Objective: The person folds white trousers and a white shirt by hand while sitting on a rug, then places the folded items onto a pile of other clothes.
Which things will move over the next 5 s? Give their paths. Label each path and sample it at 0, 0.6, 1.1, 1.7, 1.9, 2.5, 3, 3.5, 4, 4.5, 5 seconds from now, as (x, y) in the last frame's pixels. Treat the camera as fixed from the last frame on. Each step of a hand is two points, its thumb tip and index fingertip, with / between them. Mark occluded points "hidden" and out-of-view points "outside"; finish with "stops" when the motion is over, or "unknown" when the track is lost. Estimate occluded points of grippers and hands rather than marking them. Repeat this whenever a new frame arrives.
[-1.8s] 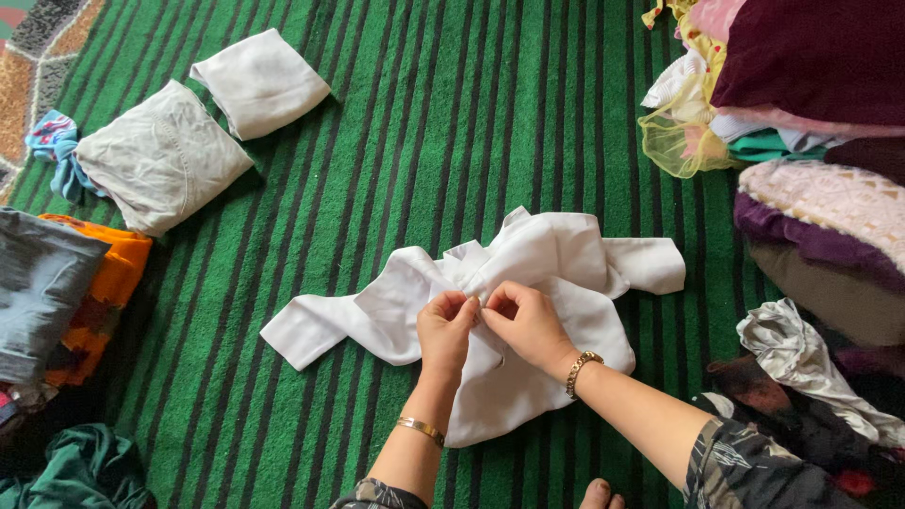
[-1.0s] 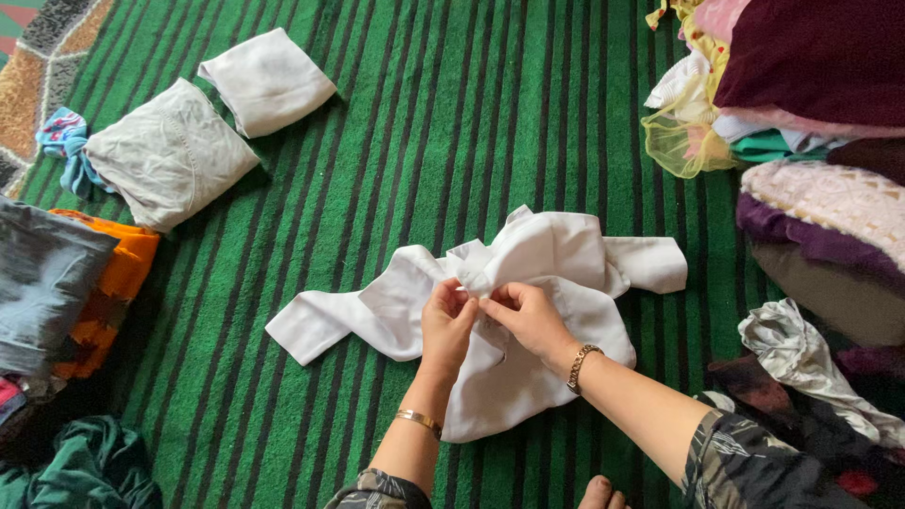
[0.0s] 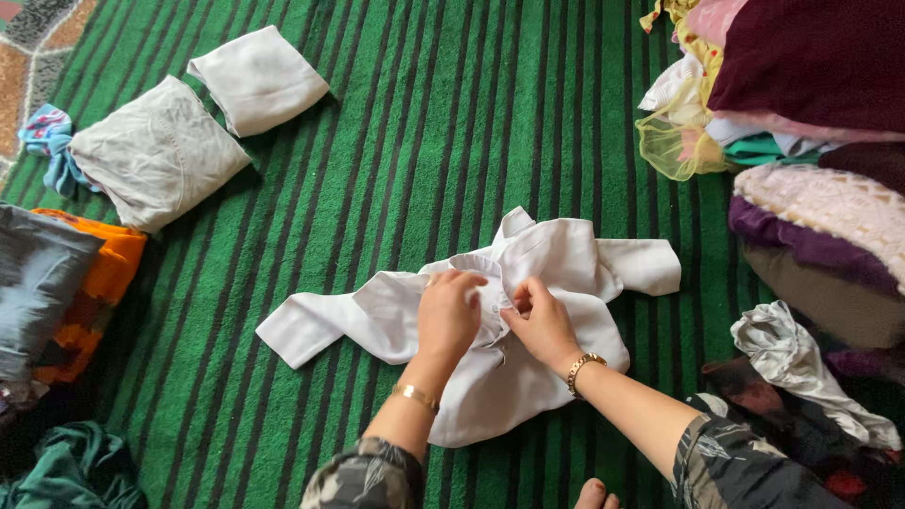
left hand: (475, 296)/(482, 283) (478, 308)/(468, 315) (471, 314)/(465, 318) (474, 316)/(464, 325) (473, 316)/(464, 326) (473, 318)/(466, 315) (474, 307)/(471, 319) (470, 309)/(470, 318) (472, 316)/(474, 312) (474, 317)/(464, 313) (407, 247)/(415, 248)
right hand: (502, 312)/(519, 300) (503, 305)/(500, 309) (488, 312)/(480, 316) (486, 310)/(484, 317) (485, 310)/(482, 317) (483, 313)/(484, 312) (480, 317)/(487, 315) (479, 322)/(482, 305) (485, 314)/(484, 304) (483, 312)/(489, 300) (530, 225)/(516, 228)

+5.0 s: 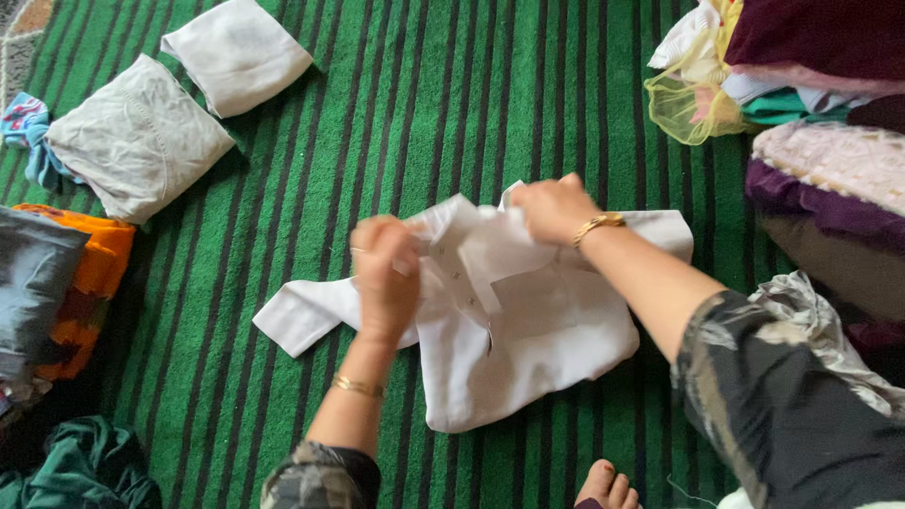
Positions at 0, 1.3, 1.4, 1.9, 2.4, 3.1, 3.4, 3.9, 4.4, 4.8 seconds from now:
white collared long-sleeved shirt: (495, 304) (487, 267) (481, 274) (504, 234) hidden (480, 207) (487, 216) (511, 224) (447, 228) outside
left hand: (409, 241)/(417, 242) (351, 208)/(322, 184) (315, 202)/(301, 196) outside unknown
right hand: (536, 213)/(521, 215) (612, 196)/(609, 180) (623, 190)/(631, 181) (691, 55)/(647, 57) unknown

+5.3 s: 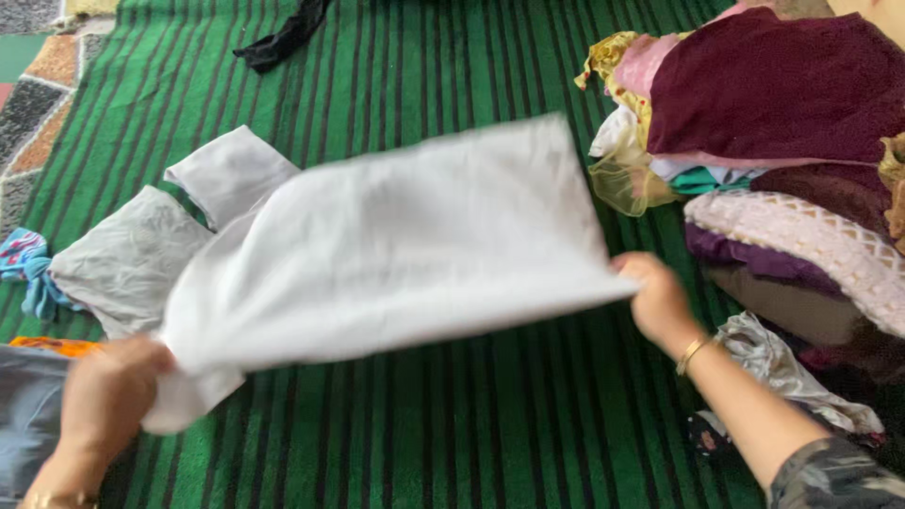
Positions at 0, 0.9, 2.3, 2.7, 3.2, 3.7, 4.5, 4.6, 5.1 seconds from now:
white collared long-sleeved shirt: (403, 254) (416, 302) (419, 266) (422, 269) (417, 267) (404, 273) (394, 265) (403, 269) (418, 267)
left hand: (149, 366)/(161, 365) (394, 293)/(404, 290) (421, 158)/(414, 160) (417, 155)/(411, 158) (414, 155)/(412, 168) (413, 167)/(414, 166) (454, 339)/(441, 306) (457, 343)/(439, 307) (465, 368)/(445, 316)
right hand: (634, 274)/(615, 267) (569, 251)/(557, 249) (561, 134)/(561, 131) (559, 140)/(556, 138) (557, 149)/(557, 145) (530, 149)/(549, 136) (539, 283)/(549, 247) (479, 326)/(469, 298) (568, 245)/(595, 216)

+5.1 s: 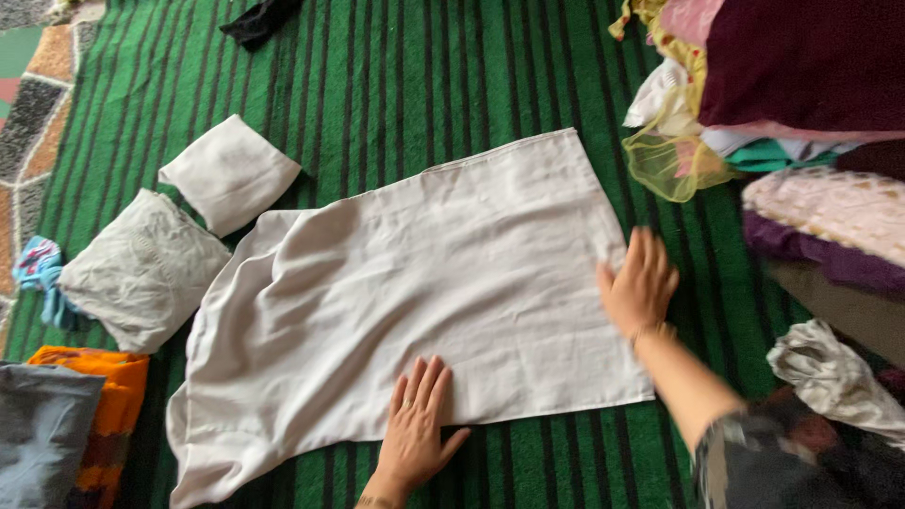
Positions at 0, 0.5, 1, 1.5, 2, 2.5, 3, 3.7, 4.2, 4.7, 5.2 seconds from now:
white collared long-sleeved shirt: (410, 304) (399, 298) (453, 310) (452, 318) (427, 328) (409, 306) (363, 331) (398, 300) (399, 290) (402, 297) (405, 302)
left hand: (466, 430)/(442, 367) (427, 410)/(429, 373) (520, 410)/(537, 394) (292, 444)/(275, 423) outside (285, 413)/(284, 417) (265, 430)/(256, 437) (235, 272)/(212, 268) (225, 228)/(211, 220) (329, 323)/(308, 282) (332, 402)/(312, 351)
right hand: (594, 268)/(629, 233) (600, 305)/(613, 298) (704, 277)/(712, 256) (414, 442)/(408, 409) (380, 451)/(384, 435) (271, 264)/(247, 254) (266, 252)/(263, 243) (390, 181)/(384, 164) (405, 181)/(402, 157) (426, 271)/(422, 238) (447, 358)/(458, 315)

